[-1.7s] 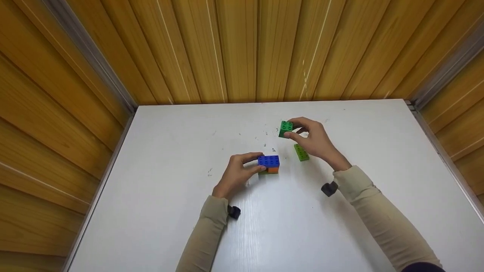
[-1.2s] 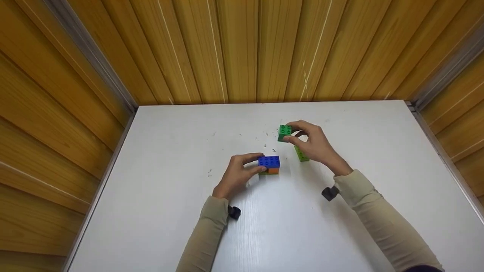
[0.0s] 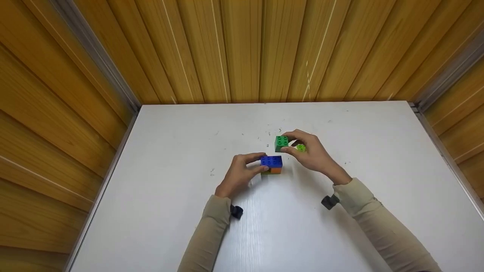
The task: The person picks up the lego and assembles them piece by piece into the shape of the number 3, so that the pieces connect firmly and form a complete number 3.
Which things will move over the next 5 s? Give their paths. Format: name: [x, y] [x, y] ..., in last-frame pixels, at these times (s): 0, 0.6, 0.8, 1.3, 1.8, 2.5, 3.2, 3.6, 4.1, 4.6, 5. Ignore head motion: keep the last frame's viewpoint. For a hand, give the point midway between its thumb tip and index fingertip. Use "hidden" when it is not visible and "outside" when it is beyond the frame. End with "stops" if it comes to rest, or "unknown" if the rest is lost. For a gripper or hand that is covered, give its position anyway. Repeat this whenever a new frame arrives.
dark green square lego brick: [281, 144] [279, 148] [278, 151] [278, 154] stops
right hand: [284, 146] [282, 151] [280, 153] [280, 156] stops

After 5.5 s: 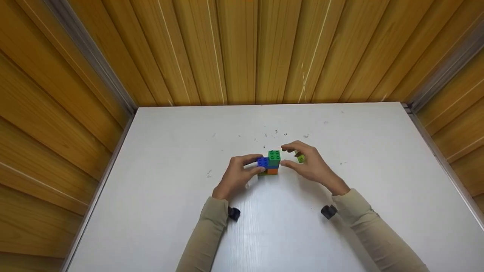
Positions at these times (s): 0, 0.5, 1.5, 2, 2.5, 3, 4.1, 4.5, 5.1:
lime green flat lego plate: [301, 157] [302, 154] [300, 153] [299, 153] [299, 155] [299, 156] [296, 150] [293, 147] [288, 144]
right hand: [284, 158] [296, 155] [305, 156] [304, 158] [304, 159] [304, 159] [302, 153] [299, 150] [294, 147]

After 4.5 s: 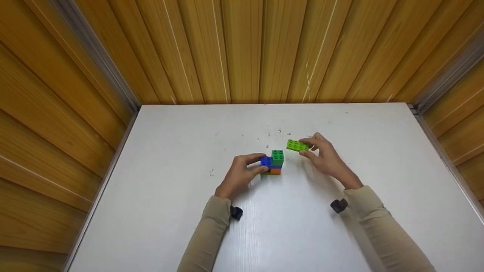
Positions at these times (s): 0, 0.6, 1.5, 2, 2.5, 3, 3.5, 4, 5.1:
lime green flat lego plate: [298, 146] [293, 142] [283, 144] [277, 148] [274, 151] stops
right hand: [303, 150] [298, 146] [288, 149] [282, 152] [279, 155] stops

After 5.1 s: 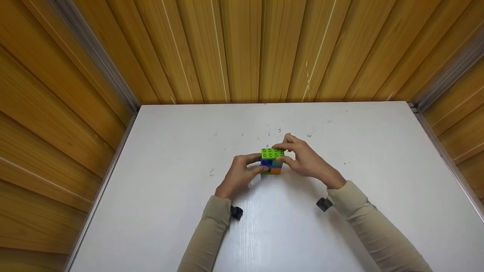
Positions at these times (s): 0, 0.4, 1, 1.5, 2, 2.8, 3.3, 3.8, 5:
dark green square lego brick: [277, 162] [277, 162] [277, 162] [277, 162] [277, 162] [277, 162] [277, 163] [277, 163] [278, 145]
lime green flat lego plate: [272, 153] [273, 154] [272, 154] [272, 154] [273, 153] [273, 154] [272, 154] [272, 153] [273, 138]

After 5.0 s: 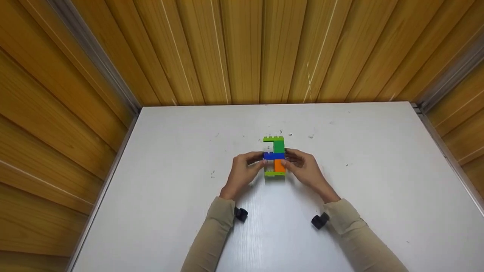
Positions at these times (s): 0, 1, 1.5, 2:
left hand: [270, 160] [273, 154] stops

